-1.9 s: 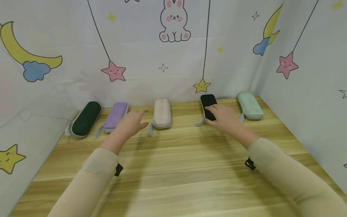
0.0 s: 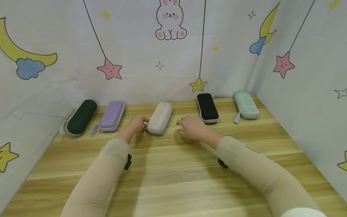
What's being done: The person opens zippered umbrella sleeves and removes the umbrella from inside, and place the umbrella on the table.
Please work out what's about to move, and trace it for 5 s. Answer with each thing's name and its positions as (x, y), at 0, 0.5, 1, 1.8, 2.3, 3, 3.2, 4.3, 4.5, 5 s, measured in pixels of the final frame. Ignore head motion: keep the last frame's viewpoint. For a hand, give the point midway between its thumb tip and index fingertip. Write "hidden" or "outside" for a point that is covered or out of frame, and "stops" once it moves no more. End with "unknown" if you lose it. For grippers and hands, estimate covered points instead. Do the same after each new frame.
pale pink zippered umbrella case: (159, 118) (162, 128) (166, 136) (168, 141) (167, 137) (166, 136) (166, 136) (167, 132) (168, 131) (170, 129)
left hand: (144, 124) (144, 128) (149, 132) (144, 132) (146, 129) (145, 130) (144, 129) (139, 131) (139, 131) (143, 131)
right hand: (175, 128) (176, 127) (170, 126) (169, 133) (171, 134) (170, 133) (171, 133) (171, 129) stops

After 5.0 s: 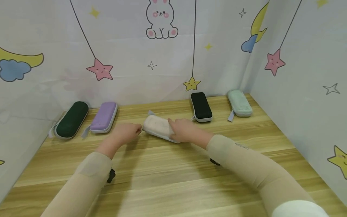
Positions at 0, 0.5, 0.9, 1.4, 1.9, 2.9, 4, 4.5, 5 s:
left hand: (137, 132) (141, 133) (143, 135) (142, 135) (144, 137) (146, 145) (157, 144) (146, 144) (146, 125)
right hand: (166, 127) (165, 128) (162, 135) (164, 139) (165, 139) (157, 133) (155, 132) (157, 138) (156, 143)

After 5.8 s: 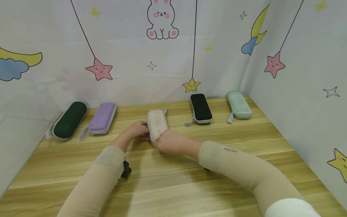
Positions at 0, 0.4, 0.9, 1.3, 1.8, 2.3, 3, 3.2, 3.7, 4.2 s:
pale pink zippered umbrella case: (158, 127) (159, 126) (159, 129) (157, 132) (155, 135) stops
right hand: (157, 145) (164, 146) (163, 147) (166, 149) (168, 146) (167, 139) (167, 129) (166, 127) (166, 125) (148, 135)

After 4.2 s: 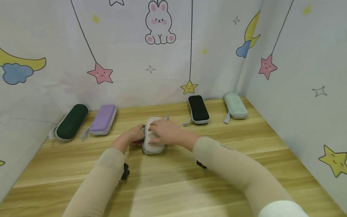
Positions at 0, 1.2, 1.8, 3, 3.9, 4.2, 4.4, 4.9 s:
folded cream umbrella: hidden (153, 136) (153, 136) (155, 137) (154, 138) (154, 138) (154, 135) (156, 125)
left hand: (143, 130) (144, 130) (143, 131) (145, 132) (143, 137) (143, 136) (141, 134) (135, 130)
right hand: (148, 135) (162, 136) (155, 133) (148, 134) (148, 133) (148, 132) (147, 130) (152, 123)

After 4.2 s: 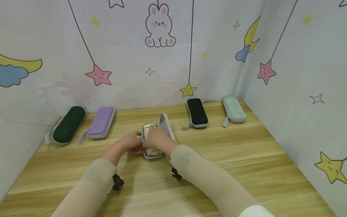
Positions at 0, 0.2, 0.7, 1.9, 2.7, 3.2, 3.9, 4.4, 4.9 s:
pale pink zippered umbrella case: (157, 139) (156, 137) (150, 135) (147, 133) (143, 132) (143, 130) (142, 129) (140, 120) (140, 117)
folded cream umbrella: (152, 140) (152, 138) (155, 129) (173, 126) (169, 132) (168, 131) (166, 128) (162, 121) (161, 118)
left hand: (141, 138) (140, 137) (133, 132) (156, 146) (152, 142) (152, 141) (152, 137) (149, 129) (149, 125)
right hand: (146, 134) (145, 133) (150, 126) (168, 120) (164, 126) (165, 131) (163, 136) (158, 126) (158, 122)

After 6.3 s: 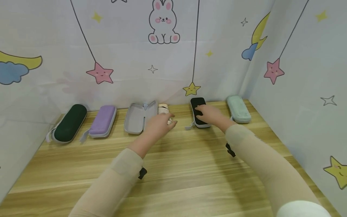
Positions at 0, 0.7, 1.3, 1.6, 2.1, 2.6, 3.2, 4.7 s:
black zippered umbrella case: (201, 112) (200, 116) (198, 122) (198, 126) (194, 131) (191, 133) (187, 141) (198, 140)
left hand: (173, 120) (183, 134) (187, 140) (183, 141) (179, 145) (175, 145) (167, 150) (169, 143)
right hand: (193, 112) (193, 117) (191, 123) (189, 127) (187, 132) (188, 128) (187, 128) (200, 137)

